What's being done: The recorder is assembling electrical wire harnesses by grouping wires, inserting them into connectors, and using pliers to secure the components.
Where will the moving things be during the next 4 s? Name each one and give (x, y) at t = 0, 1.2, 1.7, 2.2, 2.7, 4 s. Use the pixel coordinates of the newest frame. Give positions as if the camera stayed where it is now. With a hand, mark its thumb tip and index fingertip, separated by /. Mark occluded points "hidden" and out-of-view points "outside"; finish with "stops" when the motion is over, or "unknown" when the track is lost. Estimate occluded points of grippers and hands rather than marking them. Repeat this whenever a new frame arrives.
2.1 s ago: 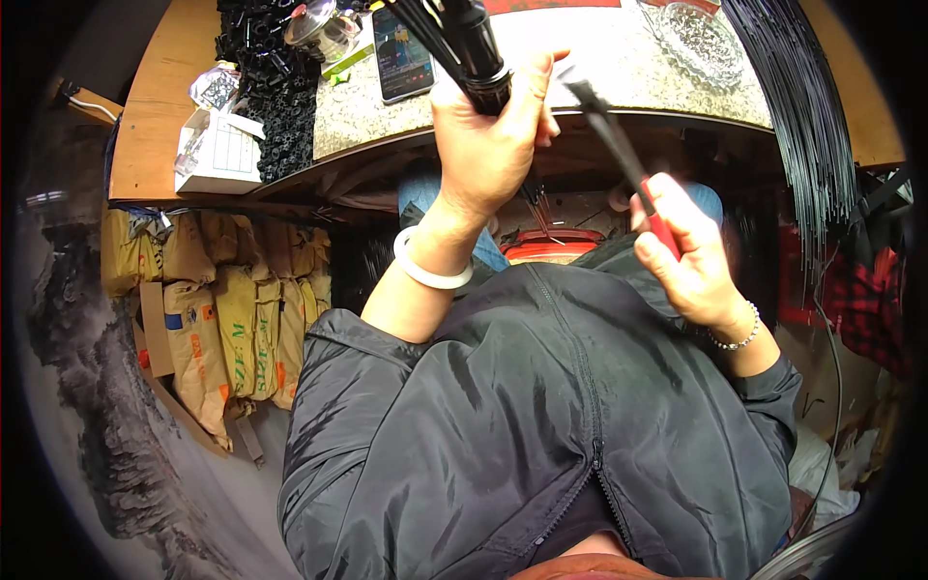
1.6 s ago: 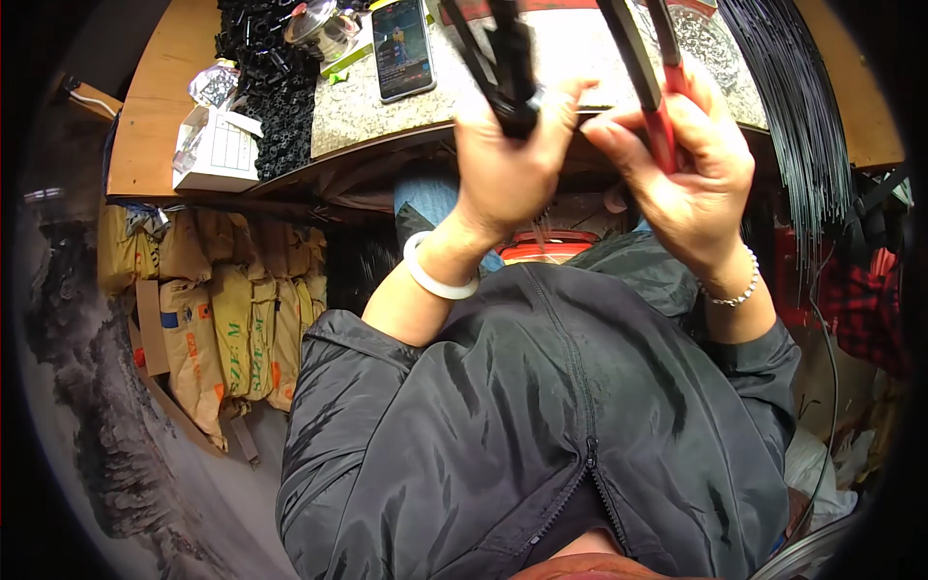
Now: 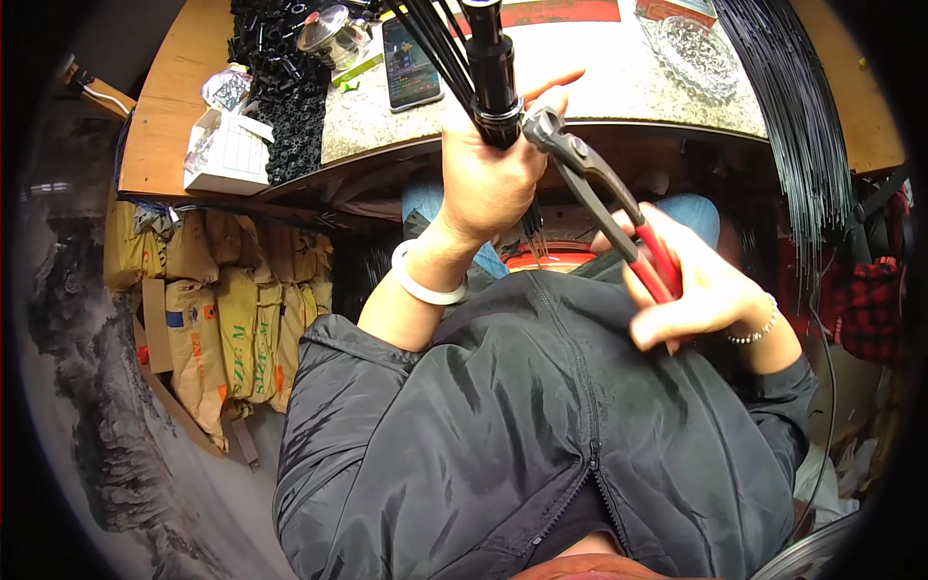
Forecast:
red-handled pincer pliers: (606, 203) (662, 94) (658, 38) (656, 32) (588, 240) (577, 277)
black rib bundle with tubular runner: (496, 116) (481, 109) (478, 124) (484, 123) (549, 120) (532, 138)
left hand: (562, 100)/(573, 83) (552, 95)/(560, 76) (540, 104)/(549, 84) (546, 102)/(557, 85) (603, 116)/(618, 99) (590, 121)/(605, 100)
right hand: (637, 340)/(612, 253) (677, 125)/(678, 120) (701, 60)/(698, 52) (698, 57)/(692, 50) (608, 142)/(616, 117) (583, 150)/(591, 131)

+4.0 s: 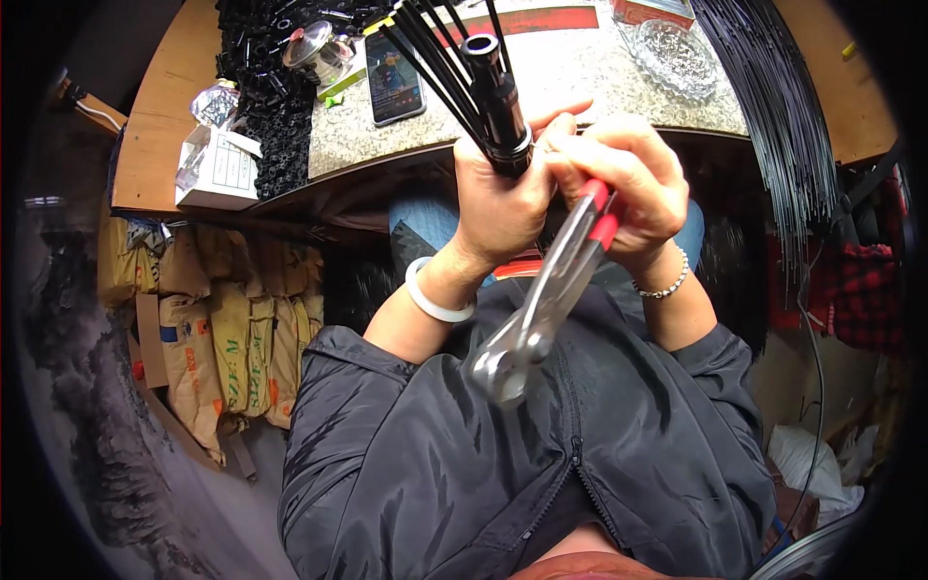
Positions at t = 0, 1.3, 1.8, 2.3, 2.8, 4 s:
red-handled pincer pliers: (554, 283) (541, 276) (551, 270) (534, 272) (609, 176) (603, 179)
black rib bundle with tubular runner: (508, 149) (509, 149) (512, 152) (501, 139) (454, 138) (489, 142)
left hand: (564, 130)/(578, 109) (562, 153)/(577, 128) (568, 161)/(573, 157) (560, 155)/(568, 110) (507, 105)/(523, 83) (538, 121)/(552, 127)
right hand: (557, 159)/(562, 140) (534, 169)/(541, 139) (536, 170)/(542, 137) (530, 169)/(535, 136) (607, 227)/(596, 210) (610, 212)/(625, 229)

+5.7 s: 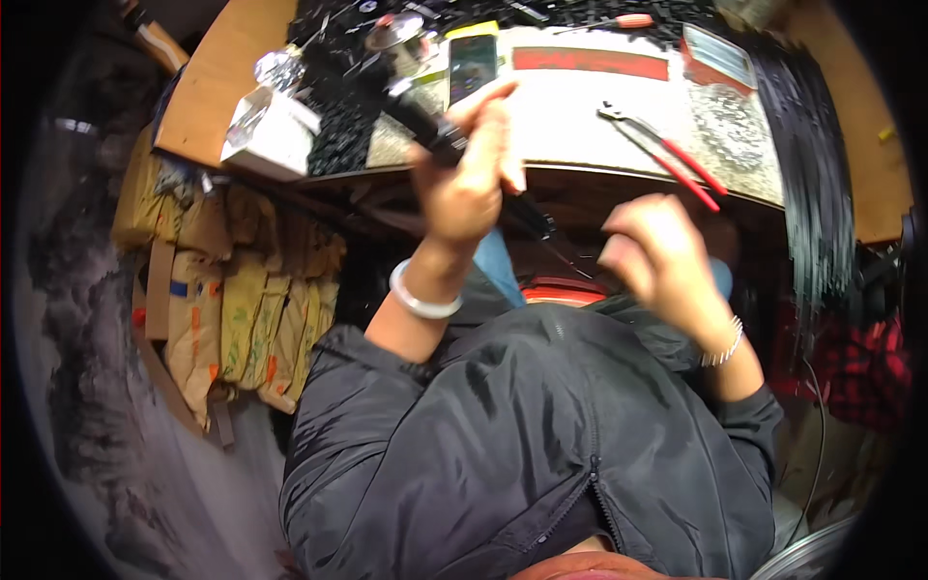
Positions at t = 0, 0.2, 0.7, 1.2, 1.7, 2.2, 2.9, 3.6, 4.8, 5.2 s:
black rib bundle with tubular runner: (447, 145) (587, 255) (650, 228) (719, 175) (694, 217) (720, 200) (690, 202) (676, 205) (674, 212) (677, 213)
black round plastic cap: hidden hidden hidden hidden hidden hidden (335, 145) (508, 26) (715, 120) (716, 128)
left hand: (489, 106)/(505, 83) (396, 194)/(467, 208) (685, 215)/(697, 146) (739, 213)/(735, 167) (698, 196)/(701, 174) (702, 235)/(701, 187) (347, 145)/(334, 143) (484, 35)/(492, 9) (706, 152)/(723, 93) (709, 151)/(725, 107)
right hand: (620, 264)/(621, 228) (670, 350)/(667, 231) (582, 240)/(605, 258) (737, 201)/(705, 129) (754, 194)/(720, 168) (772, 207)/(726, 184) (705, 194)/(707, 155) (672, 184)/(672, 172) (671, 176)/(661, 166) (700, 174)/(675, 154)

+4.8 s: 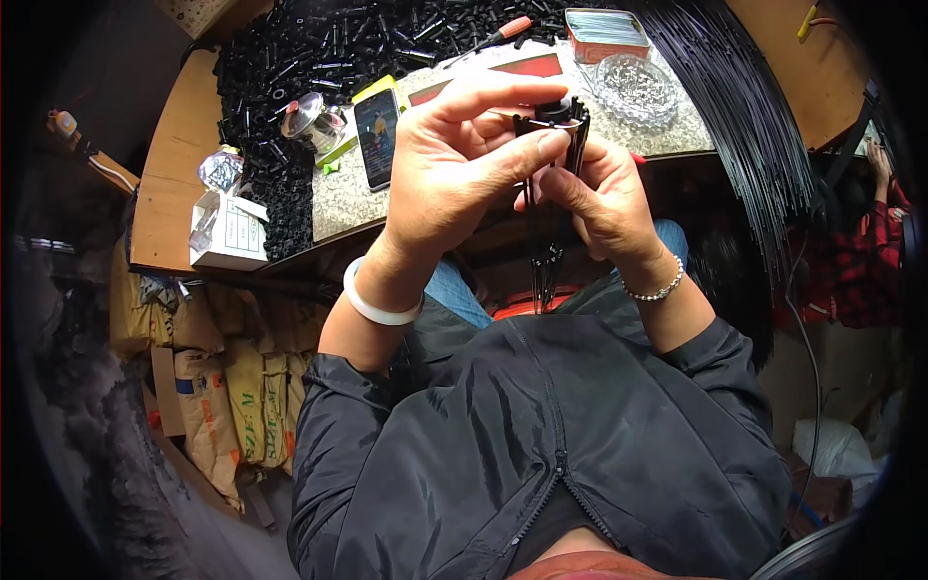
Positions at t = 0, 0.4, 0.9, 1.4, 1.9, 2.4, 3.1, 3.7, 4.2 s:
black rib bundle with tubular runner: (548, 210) (547, 211) (553, 213) (548, 216) (556, 220) (543, 233) (515, 190) (501, 185) (431, 194)
black round plastic cap: (551, 109) (551, 116) (568, 131) (558, 138) (541, 100) (528, 140) (495, 111) (484, 155) (406, 170)
left hand: (552, 143)/(552, 78) (550, 142)/(555, 91) (549, 154)/(559, 108) (547, 170)/(534, 71) (549, 144)/(518, 39) (540, 165)/(541, 119) (539, 142)/(518, 44) (556, 142)/(573, 158) (461, 135)/(489, 122)
right hand: (540, 176)/(534, 169) (567, 164)/(540, 154) (583, 161)/(544, 148) (568, 163)/(527, 159) (543, 156)/(536, 147) (542, 187)/(545, 157) (506, 176)/(499, 150) (498, 225)/(494, 173) (537, 202)/(551, 188)

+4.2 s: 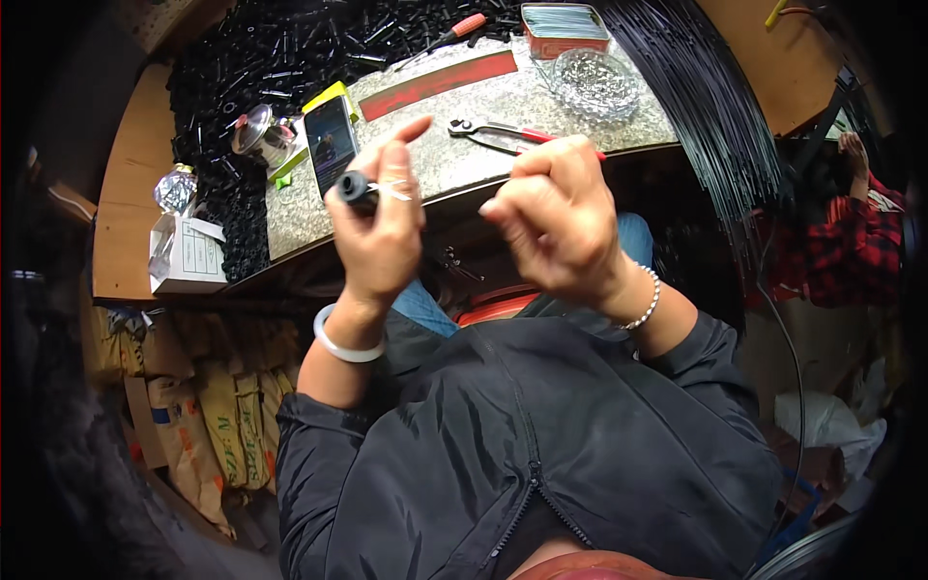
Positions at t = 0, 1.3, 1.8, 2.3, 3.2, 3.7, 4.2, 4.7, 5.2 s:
red-handled pincer pliers: (519, 139) (511, 247) (501, 253) (514, 238) (583, 72) (579, 57) (477, 309) (478, 328) (514, 182)
black rib bundle with tubular runner: (380, 210) (426, 193) (425, 205) (433, 205) (405, 219) (411, 225) (469, 216) stops
black round plastic cap: (352, 187) (397, 176) (401, 185) (414, 186) (397, 199) (407, 202) (458, 196) stops
left hand: (408, 145)/(438, 128) (425, 144)/(455, 129) (437, 153)/(460, 136) (448, 158)/(466, 137) (438, 164)/(455, 143) (451, 164)/(466, 142) (502, 175)/(503, 146) (500, 178)/(505, 150) (503, 192)/(506, 160)
right hand: (492, 211)/(506, 195) (580, 328)/(570, 293) (576, 342)/(537, 280) (559, 289)/(525, 220) (610, 94)/(619, 83) (614, 79)/(609, 70) (487, 225)/(490, 200) (478, 232)/(487, 208) (477, 209)/(483, 166)

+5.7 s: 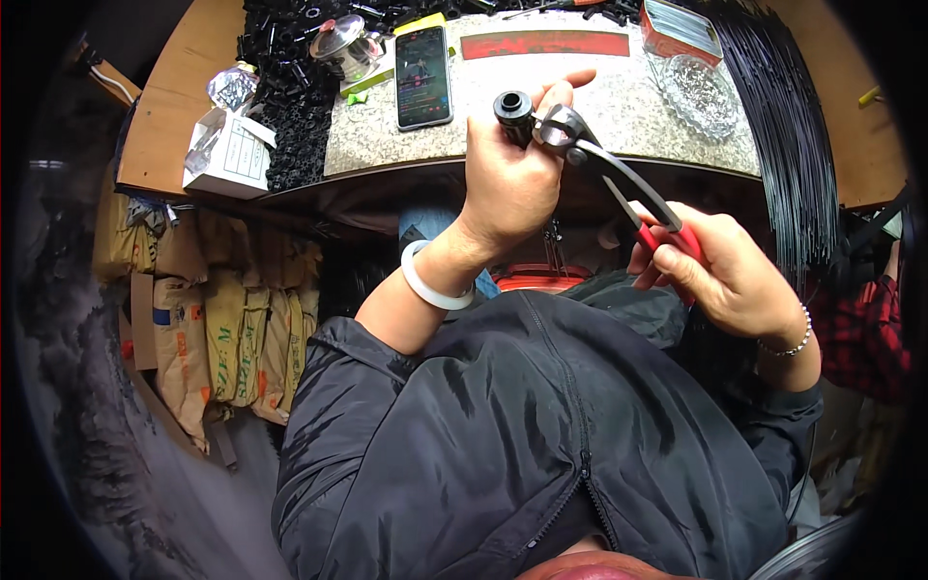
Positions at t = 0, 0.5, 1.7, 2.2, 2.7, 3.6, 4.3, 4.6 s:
red-handled pincer pliers: (626, 191) (649, 187) (628, 113) (622, 115) (633, 122) stops
black rib bundle with tubular runner: (519, 141) (521, 144) (621, 208) (253, 258) (359, 309) hidden hidden hidden
black round plastic cap: (512, 106) (527, 114) (717, 83) hidden hidden hidden hidden hidden
left hand: (570, 84)/(593, 81) (570, 94)/(586, 83) (602, 248)/(594, 219) (270, 275)/(255, 265) (379, 373)/(358, 355) (487, 261)/(485, 261) (495, 256)/(492, 257) (496, 255)/(494, 256)
right hand: (657, 251)/(641, 236) (678, 246)/(683, 261) (652, 140)/(661, 115) (634, 149)/(640, 126) (640, 146)/(645, 126) (817, 155)/(826, 162) (808, 137)/(812, 140) (803, 135)/(810, 145)

